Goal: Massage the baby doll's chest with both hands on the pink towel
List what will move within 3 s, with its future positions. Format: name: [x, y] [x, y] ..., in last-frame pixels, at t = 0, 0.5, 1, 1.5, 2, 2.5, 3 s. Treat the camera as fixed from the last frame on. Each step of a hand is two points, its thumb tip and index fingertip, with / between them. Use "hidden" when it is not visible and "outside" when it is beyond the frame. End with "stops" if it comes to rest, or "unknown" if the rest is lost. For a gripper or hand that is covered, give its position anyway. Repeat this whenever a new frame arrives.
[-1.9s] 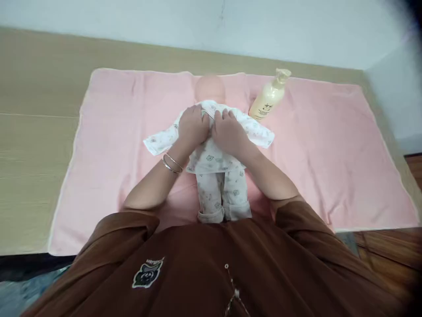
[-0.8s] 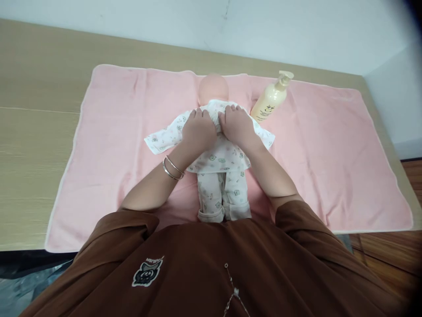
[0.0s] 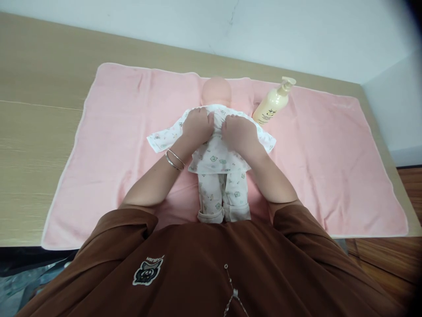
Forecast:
left hand: [211, 113]/[211, 117] [200, 111]/[204, 114] [184, 96]/[183, 88] [177, 89]/[178, 81] [222, 89]/[233, 85] [256, 68]/[266, 68] [241, 81]/[253, 80]
right hand: [226, 123]/[225, 126] [215, 121]/[215, 105] [215, 123]/[209, 109] [216, 122]/[213, 107] [339, 71]/[315, 61] [280, 91]/[275, 78] [305, 103]/[296, 72]

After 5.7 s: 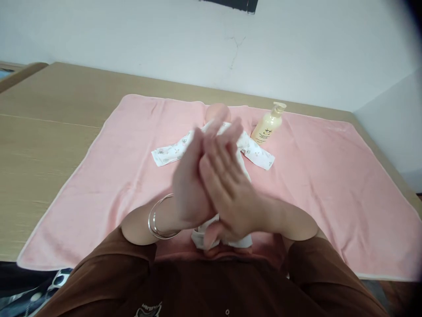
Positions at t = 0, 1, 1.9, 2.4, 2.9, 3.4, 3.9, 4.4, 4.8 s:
left hand: [198, 128]/[250, 119] [205, 135]/[212, 130] [205, 136]/[209, 126] [221, 137]/[219, 129] [221, 138]/[218, 132] [220, 139]/[217, 133] [216, 135]/[214, 135] [218, 139]/[216, 134] [214, 135]/[214, 130]
right hand: [198, 249]/[206, 161] [221, 140]/[226, 127] [221, 134]/[227, 123] [222, 134]/[227, 127] [224, 137]/[226, 142] [225, 139]/[225, 146] [222, 140]/[224, 146] [223, 138]/[225, 138] [221, 136]/[224, 134]

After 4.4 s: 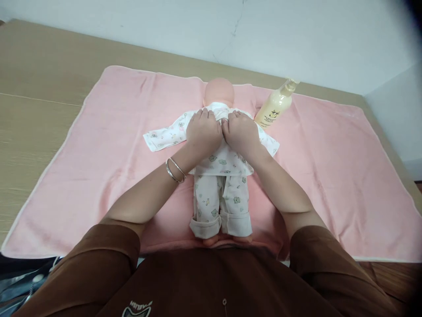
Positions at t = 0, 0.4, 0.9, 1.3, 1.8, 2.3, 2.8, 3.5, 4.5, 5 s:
left hand: [217, 121]/[215, 116] [214, 117]/[213, 112] [214, 116]/[213, 110] [215, 120]/[212, 117] [220, 122]/[215, 115] [218, 123]/[216, 117] [217, 121]/[215, 122] [217, 116]/[215, 118] [213, 121]/[208, 128] [212, 126]/[213, 126]
right hand: [224, 120]/[226, 121] [221, 119]/[225, 116] [222, 118]/[225, 116] [224, 119]/[228, 119] [225, 117]/[227, 121] [225, 118]/[227, 112] [225, 120]/[227, 128] [224, 117]/[224, 119] [224, 122]/[229, 127] [225, 123]/[227, 122]

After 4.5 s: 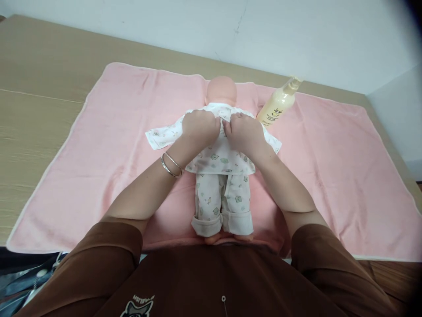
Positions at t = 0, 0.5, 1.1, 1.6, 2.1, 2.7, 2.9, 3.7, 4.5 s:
left hand: [216, 119]/[210, 126] [214, 124]/[214, 124] [215, 118]/[221, 110] [210, 103]/[216, 93] [143, 30]/[161, 25] [172, 54]/[188, 52] [178, 52]/[191, 54] [273, 49]/[273, 66] [213, 46]/[248, 52]
right hand: [226, 120]/[231, 125] [227, 120]/[229, 120] [227, 123]/[227, 110] [228, 110]/[233, 90] [215, 122]/[215, 106] [219, 124]/[216, 104] [217, 134]/[216, 113] [283, 91]/[290, 73] [275, 90]/[292, 75]

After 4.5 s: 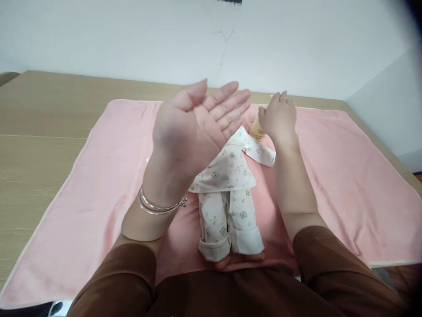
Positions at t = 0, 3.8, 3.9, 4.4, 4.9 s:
left hand: [204, 89]/[233, 88] [234, 184]/[257, 121] [221, 150]/[246, 117] [207, 134]/[210, 128] [209, 137]/[210, 128]
right hand: [262, 108]/[274, 95] [204, 221]/[185, 177] [207, 244]/[189, 168] [214, 140]/[205, 132] [216, 140]/[211, 128]

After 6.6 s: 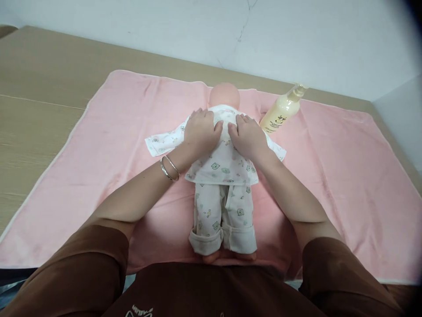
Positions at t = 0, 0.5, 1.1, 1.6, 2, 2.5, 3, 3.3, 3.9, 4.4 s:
left hand: [226, 123]/[218, 120] [220, 123]/[218, 122] [222, 124]/[219, 126] [222, 124]/[218, 118] [218, 126]/[218, 121] [220, 125]/[219, 124] [220, 125]/[220, 126] [222, 126]/[220, 122] [218, 123]/[218, 124] [221, 125]/[221, 126]
right hand: [231, 124]/[233, 120] [233, 122]/[232, 127] [232, 125]/[231, 130] [229, 125]/[232, 111] [225, 134]/[230, 118] [228, 130]/[229, 121] [230, 128]/[231, 121] [233, 127]/[230, 132] [230, 128]/[230, 132] [230, 122]/[231, 123]

